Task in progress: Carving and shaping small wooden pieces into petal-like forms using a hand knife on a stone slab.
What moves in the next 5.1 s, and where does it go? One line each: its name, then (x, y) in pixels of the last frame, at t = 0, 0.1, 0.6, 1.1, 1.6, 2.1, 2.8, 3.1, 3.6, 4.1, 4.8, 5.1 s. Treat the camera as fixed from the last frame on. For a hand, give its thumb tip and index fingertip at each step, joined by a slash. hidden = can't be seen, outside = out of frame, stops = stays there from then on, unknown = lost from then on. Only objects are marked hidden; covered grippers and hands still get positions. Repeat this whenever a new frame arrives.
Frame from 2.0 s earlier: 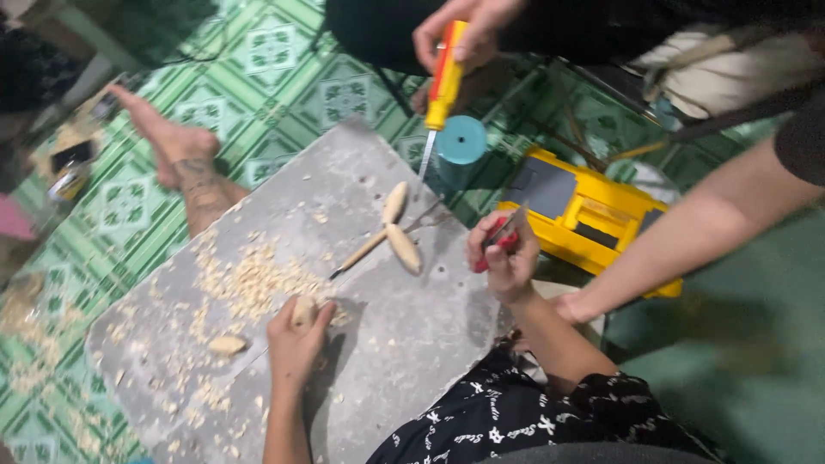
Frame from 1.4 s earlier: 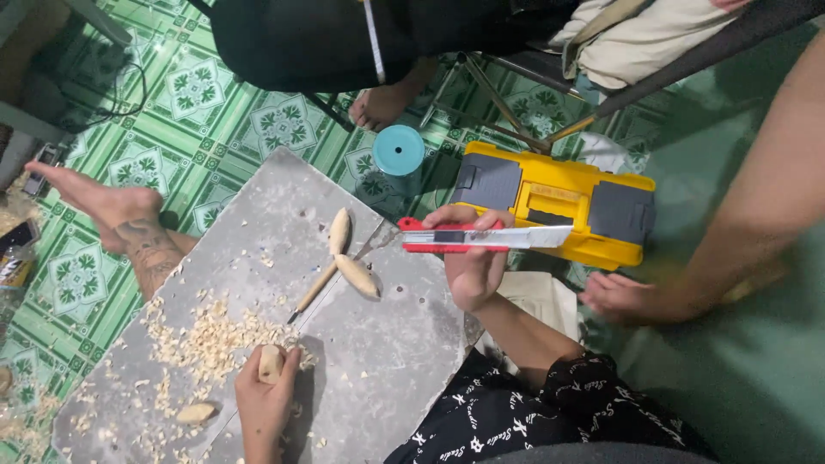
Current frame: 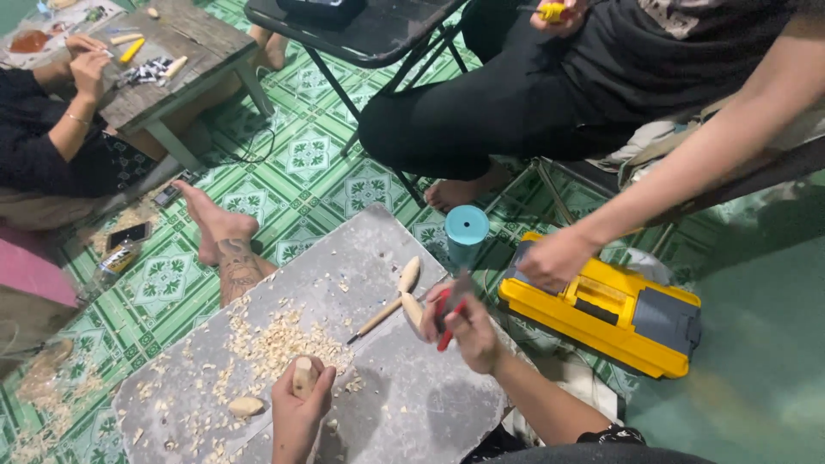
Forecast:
red utility knife: (450, 309) (422, 320) (382, 362) (351, 394) (369, 381) (413, 342) (422, 321) (403, 317) (301, 331) (313, 340) (321, 348) (320, 349)
partly carved wooden piece: (304, 376) (301, 387) (389, 451) outside outside outside outside outside (257, 360) (270, 374) (285, 364) (281, 369)
left hand: (336, 369)/(328, 385) (331, 374)/(322, 392) (409, 433)/(398, 435) (408, 443)/(410, 446) (421, 460)/(417, 459) outside outside outside/(203, 454) (279, 350)/(276, 353) (297, 364)/(283, 360) (316, 369)/(303, 369) (313, 369)/(299, 373)
right hand: (445, 317)/(430, 308) (415, 334)/(401, 324) unknown

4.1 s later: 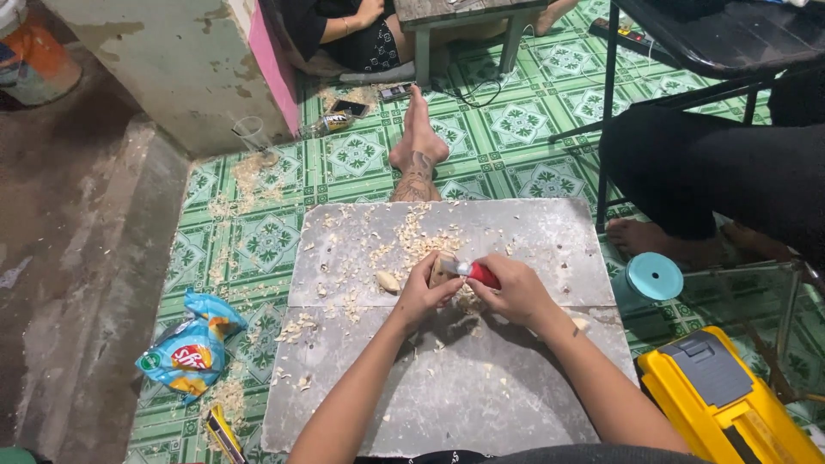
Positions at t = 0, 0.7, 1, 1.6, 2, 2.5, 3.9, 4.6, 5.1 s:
red utility knife: (477, 272) (476, 283) (474, 282) stops
left hand: (465, 280)/(454, 269) (470, 295)/(457, 287) (471, 293)/(454, 288) (469, 294)/(454, 285) (467, 291)/(454, 282) (468, 295)/(453, 285) (467, 283)/(438, 258) (467, 297)/(449, 285) (468, 295)/(440, 286)
right hand: (469, 282)/(474, 268) (470, 293)/(471, 277) stops

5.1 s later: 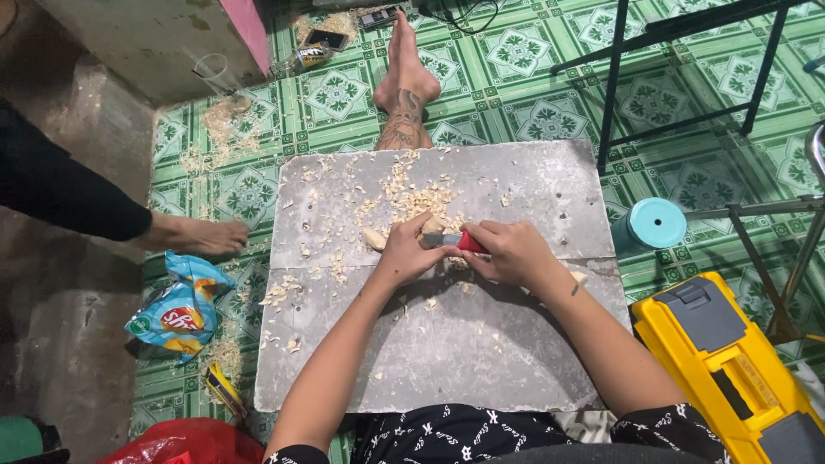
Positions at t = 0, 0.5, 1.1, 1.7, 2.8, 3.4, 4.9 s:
left hand: (463, 252)/(433, 244) (463, 251)/(429, 244) (466, 245)/(428, 240) (464, 244)/(430, 245) (440, 213)/(426, 238) (439, 221)/(433, 236) (455, 235)/(440, 242)

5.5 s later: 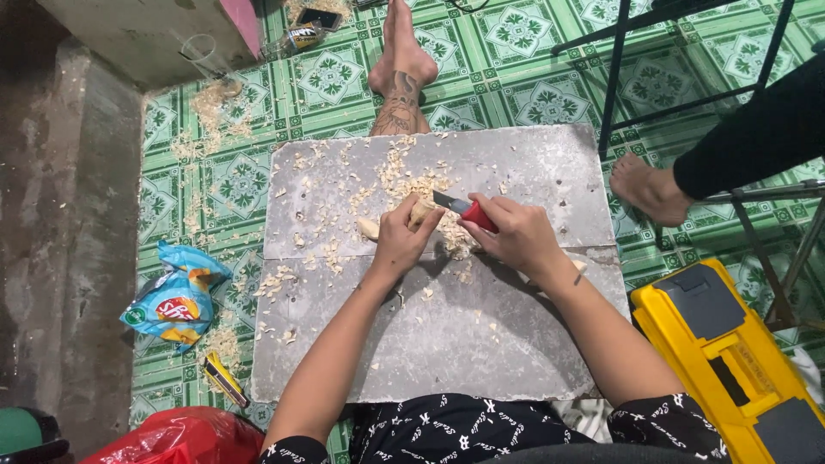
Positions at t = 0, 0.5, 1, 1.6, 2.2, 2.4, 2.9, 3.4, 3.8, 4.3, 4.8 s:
red utility knife: (472, 213) (468, 219) (468, 228) (467, 229) (471, 220) (468, 223) (466, 227) (468, 221) (466, 226) (465, 233) (464, 226)
partly carved wooden piece: (421, 211) (422, 218) (434, 217) (431, 222) (414, 215) (428, 220) (430, 221) (422, 217) (428, 219) (432, 225) (425, 222)
left hand: (446, 211)/(424, 228) (445, 221)/(430, 223) (458, 235)/(446, 223) (462, 238)/(441, 235) (445, 224)/(422, 229) (465, 230)/(440, 227) (459, 236)/(436, 217) (459, 228)/(428, 230) (457, 232)/(432, 227) (457, 241)/(440, 232) (460, 234)/(431, 234)
right hand: (466, 224)/(468, 199) (464, 231)/(470, 205) (464, 242)/(466, 217) (467, 243)/(467, 218) (466, 233)/(470, 207) (464, 236)/(467, 209) (463, 241)/(460, 215) (463, 234)/(462, 208) (461, 240)/(460, 215) (460, 246)/(458, 221) (462, 241)/(460, 213)

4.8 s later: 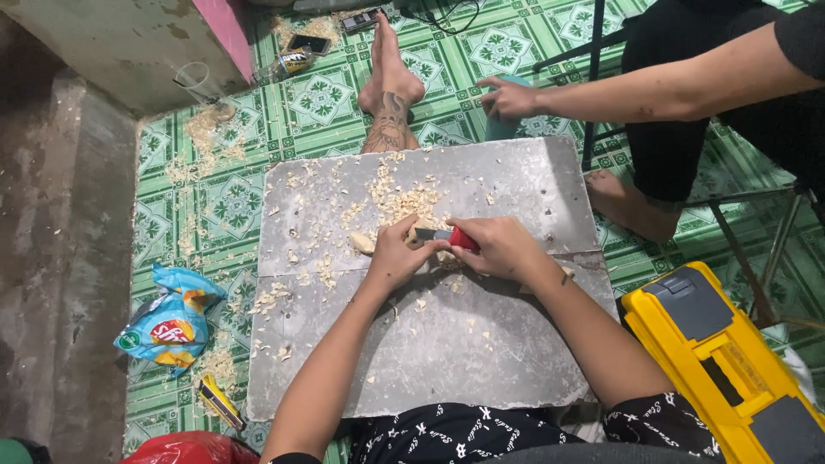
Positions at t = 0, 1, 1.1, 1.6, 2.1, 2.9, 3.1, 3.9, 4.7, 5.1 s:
right hand: (454, 252)/(450, 225) (454, 254)/(450, 228) (455, 253)/(451, 227) (454, 250)/(451, 226) (454, 248)/(449, 222) (452, 250)/(434, 217) stops

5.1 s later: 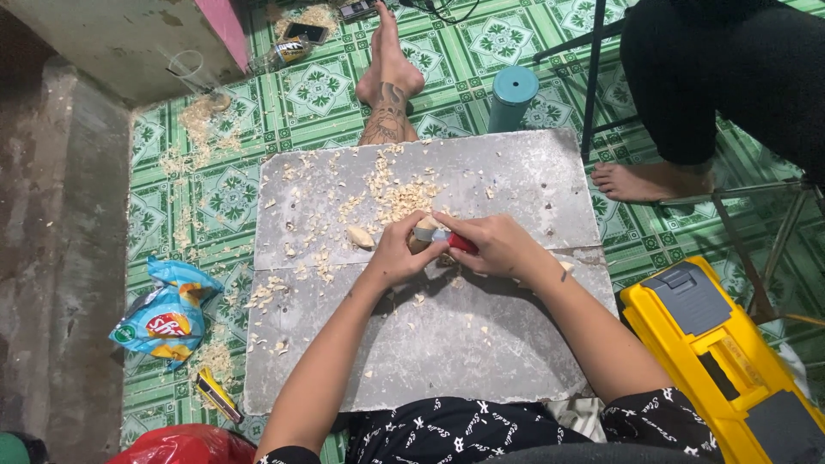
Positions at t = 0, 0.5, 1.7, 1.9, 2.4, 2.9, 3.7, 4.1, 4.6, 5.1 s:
red utility knife: (452, 240) (457, 223) (460, 225) (459, 227) (459, 238) (458, 243) (458, 237) (459, 232) (465, 217) (461, 215)
left hand: (452, 243)/(433, 239) (447, 234)/(418, 240) (449, 234)/(416, 242) (453, 238)/(423, 235) (455, 248)/(437, 237) (455, 254)/(439, 245) (457, 251)/(433, 244) (454, 242)/(429, 240) (444, 226)/(422, 229) (433, 224)/(433, 214)
right hand: (452, 252)/(433, 215) (454, 235)/(441, 199) (456, 242)/(446, 203) (457, 241)/(448, 204) (459, 253)/(447, 217) (460, 258)/(445, 228) (460, 251)/(445, 218) (455, 247)/(450, 209) (460, 233)/(460, 198) (458, 230)/(455, 194)

